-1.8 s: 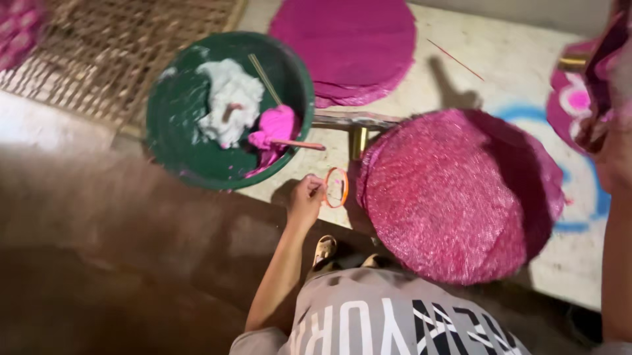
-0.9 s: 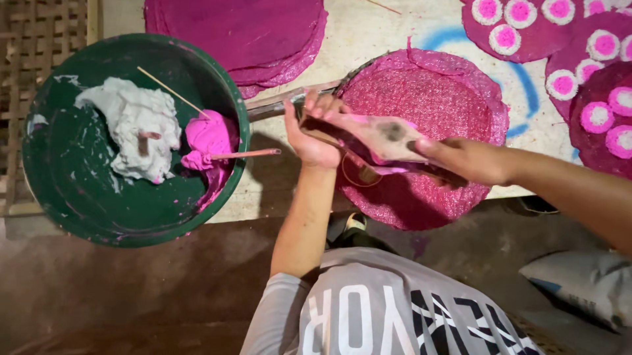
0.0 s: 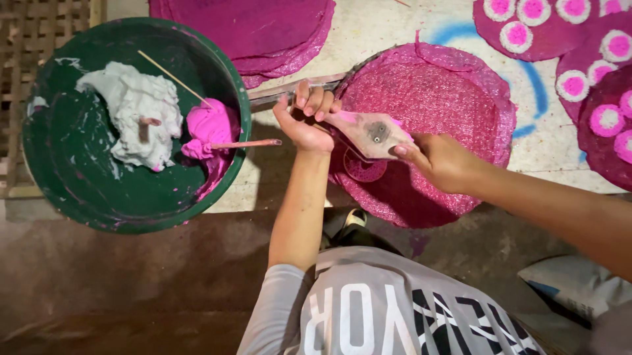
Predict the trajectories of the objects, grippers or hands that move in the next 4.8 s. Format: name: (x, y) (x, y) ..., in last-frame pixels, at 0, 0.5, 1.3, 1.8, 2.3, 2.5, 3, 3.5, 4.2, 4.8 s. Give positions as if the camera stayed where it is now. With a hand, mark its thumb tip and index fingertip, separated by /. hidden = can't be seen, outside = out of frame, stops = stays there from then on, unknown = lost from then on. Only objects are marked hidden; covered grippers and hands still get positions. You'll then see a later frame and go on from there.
orange plastic ring: (365, 162) (365, 162) (366, 165) (385, 128) (390, 125) stops
wooden dough press with brass nozzle: (370, 134) (440, 133) (542, 149) (528, 146) (451, 309) (443, 330) (227, 310) (120, 213) (82, 215) (77, 188)
wooden spatula coated in pink dough: (243, 144) (243, 144) (243, 144) (243, 144) (243, 144) (243, 144) (243, 144) (248, 133) (168, 122) (221, 80)
left hand: (282, 95)/(300, 107) (341, 122)/(347, 104) (376, 188)/(350, 138) (408, 161)/(395, 83) (418, 296)/(424, 269) (388, 312)/(405, 283) outside/(233, 303) (144, 247)/(154, 225) (115, 258)/(116, 229) (107, 234)/(131, 198)
right hand: (397, 149)/(408, 157) (494, 150)/(489, 180) (577, 192)/(507, 192) (551, 195)/(498, 190) (538, 322)/(520, 252) outside/(507, 335) (345, 183)/(337, 180) (274, 141)/(260, 127) (233, 139)/(160, 104) (251, 102)/(212, 68)

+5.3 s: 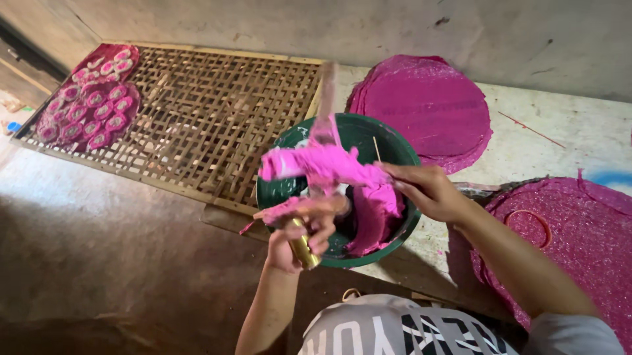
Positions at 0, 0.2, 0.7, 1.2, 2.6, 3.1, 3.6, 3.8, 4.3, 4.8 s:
wooden dough press with brass nozzle: (311, 197) (284, 184) (326, 212) (303, 180) (331, 193) (339, 192) (330, 192) (290, 170) (283, 162) (297, 166)
wooden spatula coated in pink dough: (365, 175) (418, 162) (387, 211) (346, 202) (402, 192) (410, 196) (416, 205) (405, 195) (381, 198) (365, 184)
left hand: (296, 233)/(318, 209) (307, 201)/(308, 189) (340, 229)/(336, 197) (319, 189)/(318, 178) (345, 208)/(339, 171) (351, 207)/(345, 173) (344, 207)/(333, 165) (311, 179)/(297, 159) (301, 170)/(289, 149) (318, 183)/(297, 154)
right hand: (398, 185)/(385, 167) (443, 174)/(422, 155) (375, 224)/(354, 206) (390, 233)/(354, 200) (375, 210)/(362, 195) (379, 210)/(369, 192) (385, 213)/(369, 190) (427, 223)/(405, 194) (395, 217)/(386, 216) (386, 208)/(368, 184)

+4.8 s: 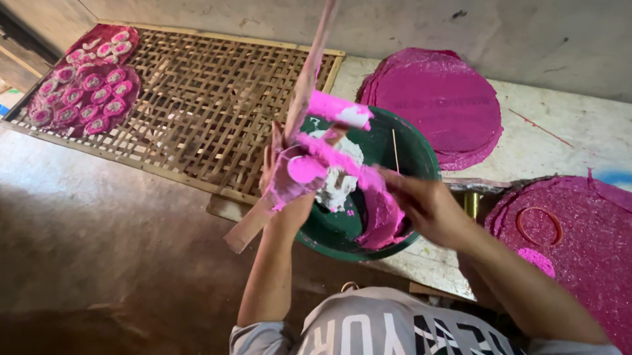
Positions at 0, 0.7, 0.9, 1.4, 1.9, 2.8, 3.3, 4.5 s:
orange plastic ring: (539, 227) (539, 227) (539, 227) (539, 227) (576, 224) (527, 243) (541, 235) (541, 235)
wooden dough press with brass nozzle: (301, 158) (375, 201) (505, 260) (581, 332) outside outside outside (583, 230)
wooden spatula coated in pink dough: (370, 177) (390, 197) (396, 203) stops
left hand: (323, 175)/(302, 145) (365, 266)/(376, 259) (441, 297)/(465, 269) (562, 334)/(565, 326) (561, 250)/(584, 223) (518, 264)/(522, 258) (543, 233)/(531, 199) (511, 176)/(520, 177)
right hand: (395, 203)/(376, 178) (521, 208)/(506, 135) outside/(593, 167) outside outside/(616, 334) outside outside/(618, 283) (620, 248)/(612, 277)

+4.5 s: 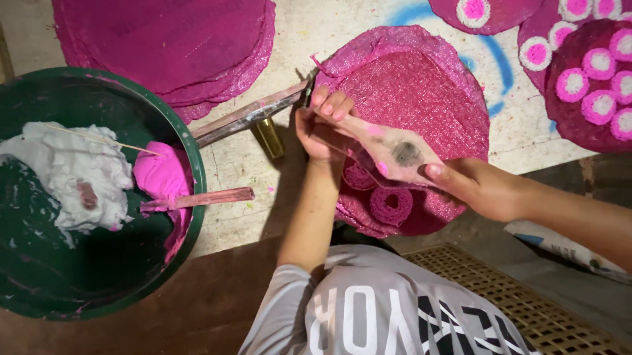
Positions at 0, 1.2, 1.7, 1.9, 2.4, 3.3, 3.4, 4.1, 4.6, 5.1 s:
orange plastic ring: (359, 171) (370, 174) (376, 169) (378, 173) (371, 171) (360, 134) stops
wooden dough press with brass nozzle: (393, 155) (515, 170) (530, 188) (530, 190) (519, 186) (395, 113) (377, 109) (369, 104) (384, 101) (394, 90)
left hand: (307, 110)/(316, 107) (370, 172)/(382, 148) (366, 177)/(386, 157) (367, 180)/(386, 155) (370, 195)/(358, 135) (283, 56)/(312, 67) (266, 58)/(293, 68) (267, 50)/(289, 65) (291, 55)/(307, 67) (317, 83)/(339, 90)
right hand: (426, 170)/(428, 183) (572, 217)/(481, 193) (575, 243)/(491, 201) (574, 247)/(486, 203) (560, 237)/(479, 199) (437, 117)/(436, 159) (418, 113)/(431, 151) (399, 113)/(400, 124) (415, 110)/(425, 121) (424, 109)/(417, 110)

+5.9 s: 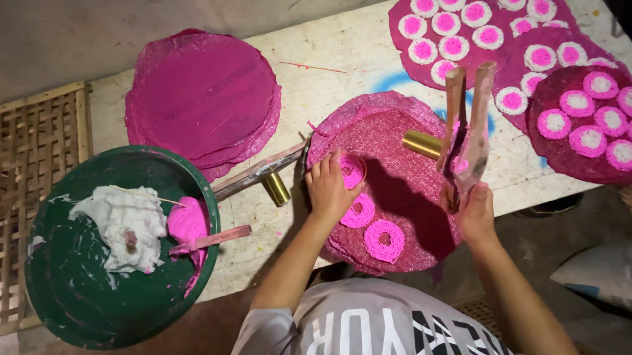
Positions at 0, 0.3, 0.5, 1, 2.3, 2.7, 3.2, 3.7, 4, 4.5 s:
orange plastic ring: (349, 172) (374, 143) (376, 143) stops
wooden dough press with brass nozzle: (462, 156) (487, 165) (440, 203) outside (136, 290) (149, 286) (103, 280) (122, 278) (128, 280) (106, 273)
wooden spatula coated in pink dough: (210, 241) (210, 241) (210, 241) (210, 241) (233, 205) (264, 232) (226, 233) (228, 236) (219, 236) (212, 240)
left hand: (363, 184)/(335, 147) (397, 167)/(375, 109) (448, 234)/(450, 211) outside/(388, 341) (167, 289)/(160, 284) (177, 282)/(163, 274) (120, 278)/(73, 278) (141, 292)/(130, 267) (153, 286)/(119, 258) (136, 279)/(76, 267)
right hand: (489, 187)/(452, 195) (518, 206)/(472, 205) (475, 248)/(466, 233) outside (226, 229)/(202, 218) (248, 246)/(240, 238) (198, 255)/(194, 245) (198, 289)/(154, 275) (144, 297)/(125, 285) (108, 314)/(83, 295)

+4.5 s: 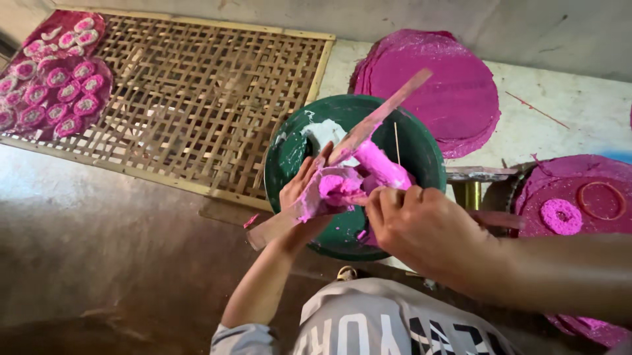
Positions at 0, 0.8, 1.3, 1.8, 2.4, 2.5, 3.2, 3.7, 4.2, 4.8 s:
orange plastic ring: (601, 200) (601, 200) (601, 200) (601, 200) (601, 200) (601, 200) (601, 200) (552, 212) (546, 206) (547, 200)
wooden dough press with brass nozzle: (334, 182) (307, 146) (302, 141) (385, 190) (578, 344) (593, 354) outside outside outside (616, 261)
wooden spatula coated in pink dough: (410, 207) (363, 180) (354, 213) (361, 210) (367, 206) stops
round tray stacked with glittery pink mats: (592, 247) (592, 247) (592, 247) (592, 247) (592, 247) (592, 247) (564, 259) (553, 254) (559, 228) (559, 228)
left hand: (343, 201)/(327, 163) (319, 154)/(291, 124) (312, 138)/(293, 124) (373, 239)/(391, 214) outside/(570, 339) outside (540, 174)/(532, 168) (475, 226)/(471, 213) (517, 237)/(525, 213) (550, 210)/(541, 166)
right hand: (399, 209)/(381, 183) (386, 204)/(372, 174) (383, 226)/(363, 201) (493, 209)/(480, 142) outside outside outside outside (627, 352)/(621, 317) (631, 332)/(604, 296)

